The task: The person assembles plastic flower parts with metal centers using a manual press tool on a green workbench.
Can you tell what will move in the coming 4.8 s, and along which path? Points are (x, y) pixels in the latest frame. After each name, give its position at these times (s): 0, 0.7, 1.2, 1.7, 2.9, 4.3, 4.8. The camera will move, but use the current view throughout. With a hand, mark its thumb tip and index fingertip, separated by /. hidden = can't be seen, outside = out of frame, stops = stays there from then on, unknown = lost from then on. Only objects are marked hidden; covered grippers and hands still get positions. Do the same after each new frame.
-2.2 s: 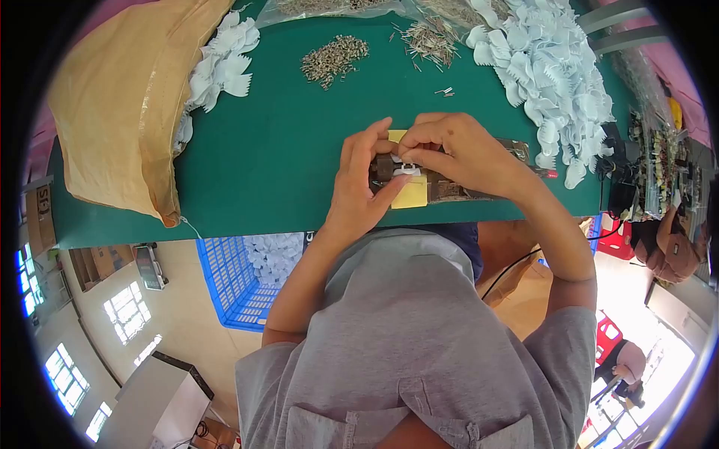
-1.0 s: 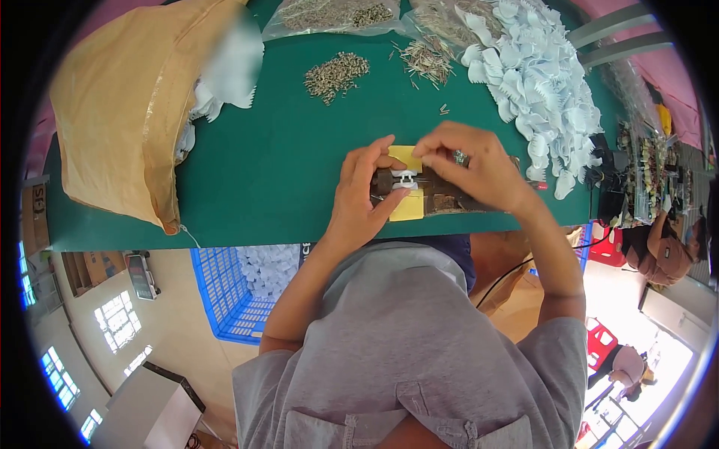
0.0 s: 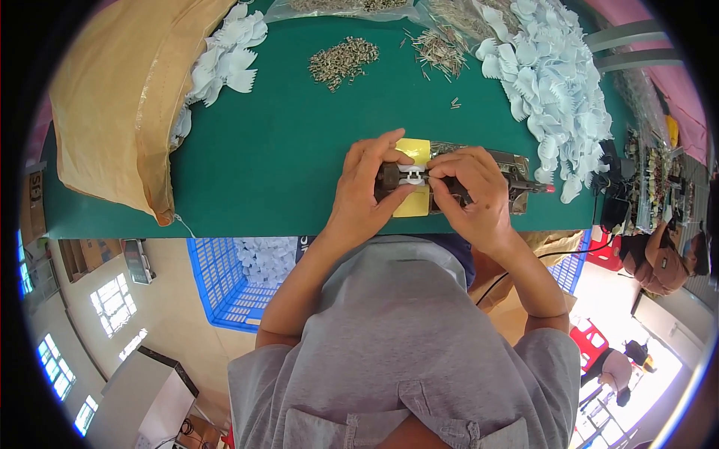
left hand: (408, 188)/(402, 132) (414, 188)/(413, 167) (411, 188)/(410, 166) (412, 188)/(409, 166) (407, 186)/(406, 165) (408, 186)/(398, 134) (409, 184)/(393, 127)
right hand: (436, 182)/(437, 173) (371, 79)/(369, 70) (377, 78)/(379, 74) (390, 90)/(392, 81) (422, 174)/(428, 172) (424, 169)/(424, 166) (430, 165)/(434, 163)

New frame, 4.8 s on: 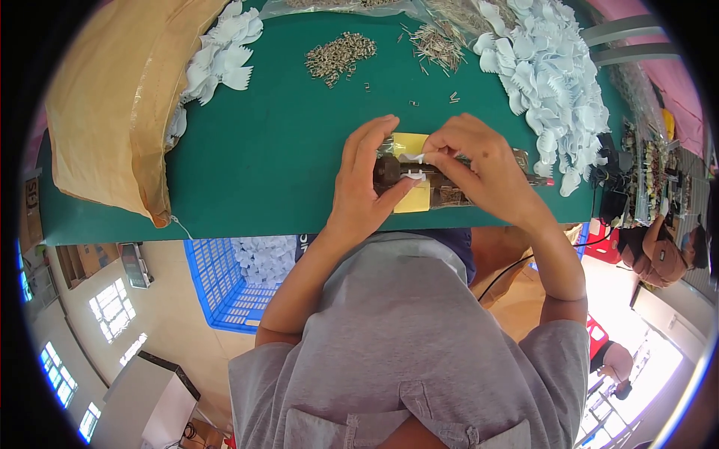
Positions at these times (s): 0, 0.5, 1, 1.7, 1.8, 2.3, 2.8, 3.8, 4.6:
left hand: (410, 179)/(394, 121) (409, 181)/(398, 121) (413, 181)/(401, 124) (412, 181)/(406, 131) (412, 180)/(406, 130) (411, 181)/(405, 129) (410, 182)/(404, 129) (411, 180)/(391, 116) (409, 182)/(394, 122)
right hand: (432, 159)/(435, 157) (426, 163)/(426, 161) (425, 163)/(424, 160) (418, 105)/(419, 102) (429, 120)/(426, 117) (424, 166)/(426, 161) (420, 175)/(422, 167) (435, 151)/(433, 148) (421, 146)/(417, 141)

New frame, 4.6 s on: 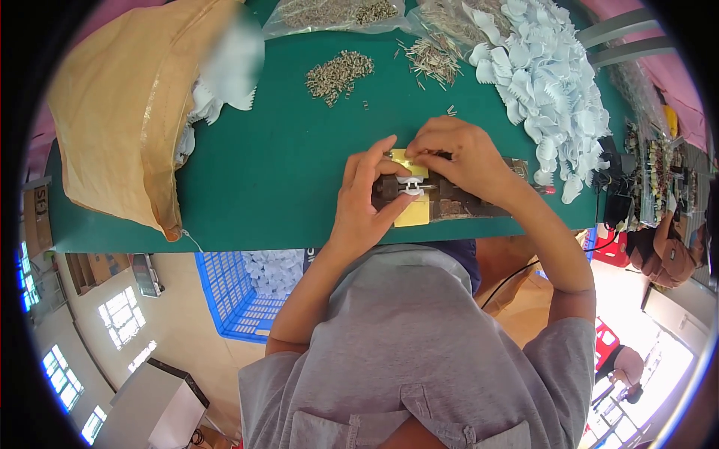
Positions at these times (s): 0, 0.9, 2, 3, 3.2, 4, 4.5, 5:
left hand: (409, 196)/(392, 139) (405, 196)/(386, 138) (411, 198)/(390, 140) (405, 196)/(388, 137) (411, 196)/(391, 138) (405, 197)/(390, 138) (404, 194)/(393, 139) (413, 193)/(404, 175)
right hand: (420, 161)/(416, 157) (409, 165)/(405, 158) (428, 121)/(426, 114) (422, 179)/(423, 176) (419, 177)/(422, 177) (418, 186)/(419, 181) (417, 183)/(420, 164) (456, 159)/(458, 144)

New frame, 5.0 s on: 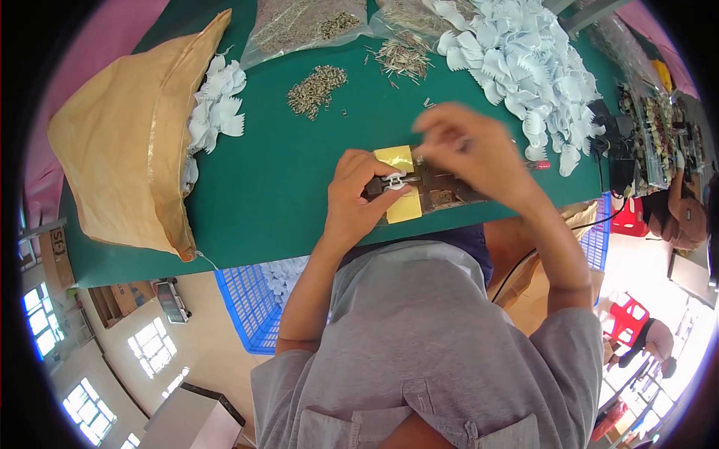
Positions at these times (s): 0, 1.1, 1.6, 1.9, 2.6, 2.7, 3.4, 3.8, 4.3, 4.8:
white plastic claw clip: (394, 181) (390, 179) (277, 266) hidden hidden hidden hidden hidden hidden hidden
white toothed plastic clip half: hidden hidden hidden hidden (394, 231) (397, 233) (354, 203) (400, 198) (392, 186) (395, 184)
white toothed plastic clip half: hidden hidden hidden hidden hidden hidden hidden (404, 156) (391, 175) (393, 173)
red-handled press lever: (540, 165) (537, 165) (558, 163) (560, 166) hidden hidden hidden (539, 164) stops
left hand: (406, 189)/(393, 172) (400, 187)/(391, 176) (293, 268)/(273, 245) (236, 146)/(222, 137) (380, 230)/(379, 210) (388, 242)/(387, 221) (362, 202)/(359, 191) (388, 207)/(392, 191) (384, 193)/(377, 163) (415, 156)/(405, 127)
right hand: (440, 148)/(441, 134) (554, 116)/(545, 151) (587, 130)/(582, 152) (586, 136)/(579, 151) (488, 94)/(492, 88) (482, 91)/(485, 88) (432, 86)/(431, 76) (423, 156)/(418, 153) (413, 173)/(402, 168) (410, 148)/(408, 139)

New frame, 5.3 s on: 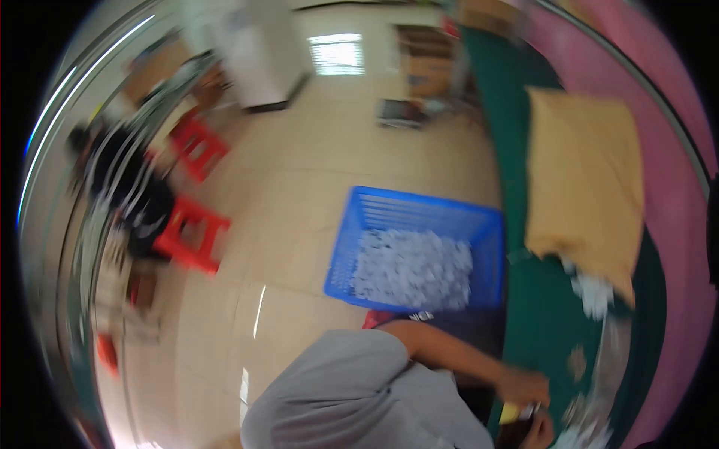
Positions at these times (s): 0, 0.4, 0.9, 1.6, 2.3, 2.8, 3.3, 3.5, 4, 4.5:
left hand: (521, 412)/(538, 407) (514, 402)/(539, 398) (507, 407)/(533, 406) (516, 400)/(529, 406) (514, 403)/(528, 409) (512, 398)/(526, 407) (513, 401)/(528, 406) (514, 402)/(528, 403) stops
right hand: (539, 410)/(537, 407) (532, 412)/(533, 409) (524, 416)/(529, 413) (541, 433)/(546, 431) (540, 427)/(542, 426) (541, 425)/(543, 426) (538, 425)/(541, 426) (529, 423)/(539, 420) (524, 420)/(535, 413) (552, 394)/(556, 390)

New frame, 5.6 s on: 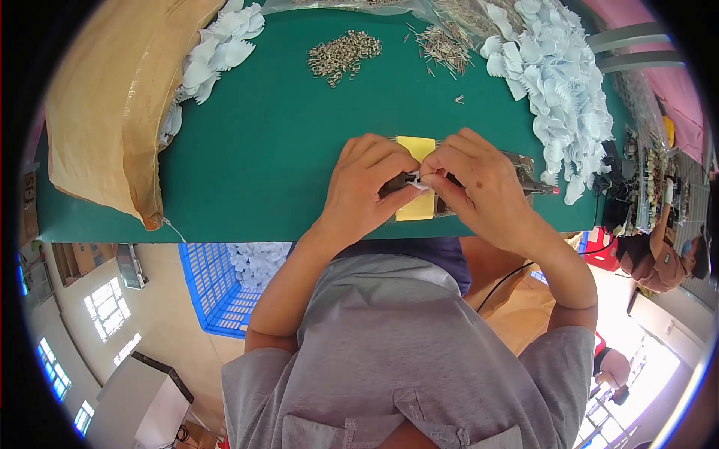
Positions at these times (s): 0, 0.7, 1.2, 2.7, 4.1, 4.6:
white toothed plastic clip half: (419, 185) (420, 185) (415, 180) hidden (412, 180) (402, 198)
white toothed plastic clip half: (417, 174) (418, 172) (416, 169) hidden (412, 171) (401, 186)
red-handled press lever: (552, 190) (552, 190) hidden hidden (583, 195) (566, 186)
left hand: (418, 191)/(412, 171) (418, 191)/(413, 169) (423, 187)/(410, 168) (422, 191)/(407, 168) (417, 184)/(410, 171) (412, 200)/(398, 183)
right hand: (431, 178)/(435, 177) (426, 180)/(432, 164) (505, 154)/(508, 139) (433, 189)/(432, 180) (607, 159)/(597, 186) (592, 156)/(583, 170)

